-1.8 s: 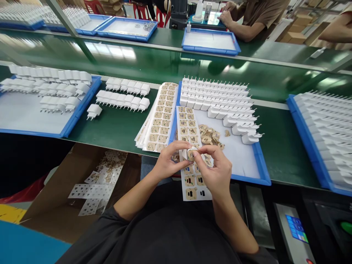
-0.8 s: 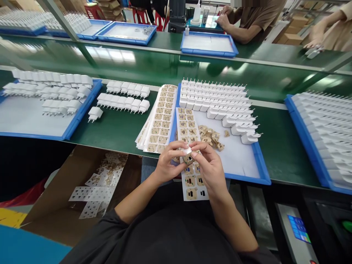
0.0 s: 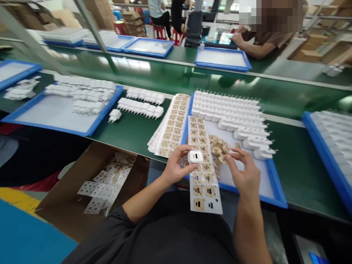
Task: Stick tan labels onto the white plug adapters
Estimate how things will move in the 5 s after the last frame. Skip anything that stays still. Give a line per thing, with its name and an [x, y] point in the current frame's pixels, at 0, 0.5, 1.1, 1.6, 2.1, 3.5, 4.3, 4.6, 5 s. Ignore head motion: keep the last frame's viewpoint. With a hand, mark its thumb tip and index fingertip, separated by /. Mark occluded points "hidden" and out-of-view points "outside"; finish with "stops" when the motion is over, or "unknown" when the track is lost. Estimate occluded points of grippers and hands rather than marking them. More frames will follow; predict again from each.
white plug adapter: [195, 156] [123, 116] stops
white plug adapter: [263, 153] [263, 153] [263, 153] [263, 153] [263, 153] [208, 165] [203, 163] stops
sheet of tan labels: [202, 165] [202, 165] [202, 165] [201, 158] stops
tan label: hidden hidden hidden hidden [213, 184] [216, 179] [208, 170] [203, 166] [203, 166]
left hand: [199, 166]/[194, 152] [128, 117]/[123, 112] [189, 172]/[195, 167] [206, 183]/[213, 179] [205, 182]/[210, 175] [208, 171]/[209, 159] [207, 171]/[203, 159] stops
right hand: [228, 159]/[229, 153] [232, 156]/[231, 153] [227, 171]/[222, 167] [218, 185]/[217, 179] [220, 182]/[218, 182] [222, 179]/[223, 180] [215, 167]/[215, 167] [211, 163]/[211, 163] [210, 163]/[211, 163]

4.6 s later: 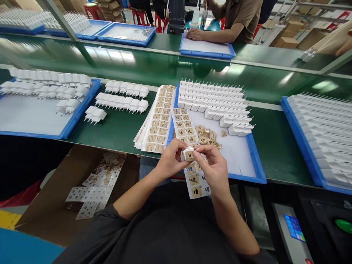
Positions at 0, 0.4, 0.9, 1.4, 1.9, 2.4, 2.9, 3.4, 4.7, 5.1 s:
white plug adapter: [188, 153] [188, 153] [187, 153] [187, 154] [187, 154] [187, 155] [186, 156] [186, 155] [108, 118] [108, 118]
left hand: [195, 160]/[187, 150] [195, 160]/[188, 151] [195, 160]/[188, 151] [193, 158]/[188, 151] [194, 159]/[187, 152] [192, 159]/[186, 155] [192, 161]/[185, 156] [194, 161]/[185, 153] [137, 120]/[132, 112] [194, 173]/[200, 169]
right hand: [196, 152]/[197, 152] [195, 152]/[197, 152] [194, 152]/[195, 152] [193, 152]/[195, 152] [197, 151]/[199, 147] [192, 152]/[191, 151] [193, 153]/[191, 152] [192, 161]/[190, 162] [217, 150]/[213, 148] [202, 177]/[200, 172]

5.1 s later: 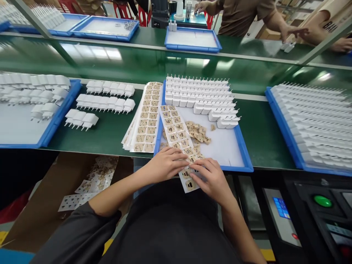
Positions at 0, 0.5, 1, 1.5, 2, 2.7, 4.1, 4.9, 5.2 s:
white plug adapter: [223, 123] [223, 123] [220, 129] [217, 137] [180, 149] [180, 153] [176, 154] [174, 149] [174, 151]
tan label: hidden [193, 177] [201, 162] [205, 159] [183, 164] [188, 158] [180, 154] stops
left hand: [185, 169]/[190, 164] [183, 164]/[187, 162] [219, 128]/[227, 117] [220, 143]/[215, 126] [180, 157]/[178, 143] [183, 159]/[180, 146] [184, 160]/[181, 147] [182, 159]/[176, 155] [183, 160]/[175, 153]
right hand: [192, 172]/[190, 166] [199, 167]/[198, 168] [208, 160]/[207, 161] [211, 158]/[211, 159] [188, 160]/[189, 160] [195, 153]/[196, 154] [188, 148]/[191, 149] [182, 152]/[183, 150] [183, 152]/[182, 148]

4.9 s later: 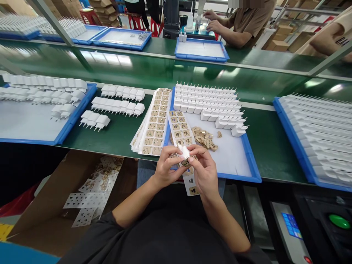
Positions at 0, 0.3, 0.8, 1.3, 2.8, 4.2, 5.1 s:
white plug adapter: [184, 155] [185, 156] [182, 153] [110, 120] stops
white plug adapter: [205, 116] [205, 116] [205, 116] [205, 116] [205, 116] [195, 153] [191, 157]
tan label: [185, 161] [186, 160] [205, 150] hidden hidden hidden hidden
tan label: [194, 191] [194, 191] [194, 191] [194, 191] [204, 167] [192, 170] [194, 158]
left hand: [189, 165]/[184, 160] [190, 166]/[184, 158] [185, 161]/[181, 148] [116, 120]/[112, 116] [190, 167]/[193, 163] [190, 161]/[194, 148] [191, 166]/[194, 151]
right hand: [190, 157]/[191, 155] [191, 158]/[190, 154] [209, 150]/[211, 145] [211, 143]/[213, 138] [211, 172]/[210, 172] [198, 168]/[199, 168] [200, 155]/[200, 155]

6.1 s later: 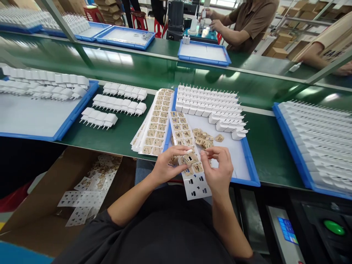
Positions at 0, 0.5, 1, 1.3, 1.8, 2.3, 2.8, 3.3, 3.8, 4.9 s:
white plug adapter: [188, 157] [186, 156] [188, 157] [187, 155] [124, 125] [120, 122] stops
white plug adapter: [213, 119] [213, 119] [213, 119] [213, 119] [213, 119] [213, 119] [213, 119] [213, 119] [213, 119] [194, 160]
sheet of tan labels: [186, 147] [186, 147] [186, 147] [186, 147] [186, 147] [186, 147] [188, 152] [189, 156] stops
tan label: [190, 158] [187, 161] [188, 160] [192, 165] hidden hidden hidden hidden hidden hidden
tan label: hidden hidden hidden hidden hidden hidden hidden [191, 176] [196, 173] [200, 172]
left hand: [189, 166]/[188, 155] [189, 164]/[188, 158] [189, 167]/[188, 157] [188, 164]/[186, 150] [131, 125]/[126, 117] [134, 122]/[132, 117] [189, 175]/[192, 165] [187, 173]/[191, 168] [199, 145]/[201, 141] [192, 162]/[193, 154]
right hand: [200, 154]/[202, 153] [191, 155]/[192, 154] [194, 157]/[192, 153] [199, 163]/[198, 164] [210, 147]/[211, 142] [208, 156]/[206, 153] [194, 180]/[192, 167] [195, 174]/[193, 175] [203, 169]/[200, 171] [207, 166]/[206, 166]

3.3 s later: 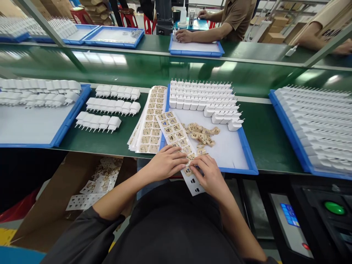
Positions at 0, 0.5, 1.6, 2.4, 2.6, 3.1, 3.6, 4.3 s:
white plug adapter: [208, 111] [208, 111] [190, 154] [186, 155] [185, 155] [184, 156] [183, 155] [182, 152]
tan label: [189, 170] [193, 166] [197, 165] [187, 157] [186, 157] [185, 156] [183, 156] [181, 157]
left hand: [185, 167]/[189, 162] [195, 139]/[197, 134] [188, 156]/[189, 148] [191, 162]/[187, 150] [191, 162]/[186, 150] [191, 161]/[186, 151] [188, 159]/[186, 150] [188, 159]/[181, 153]
right hand: [192, 167]/[190, 169] [199, 162]/[197, 164] [203, 158]/[202, 159] [193, 153]/[193, 152] [193, 153]/[192, 152] [191, 154]/[191, 152] [187, 155]/[187, 153] [186, 152]/[187, 150]

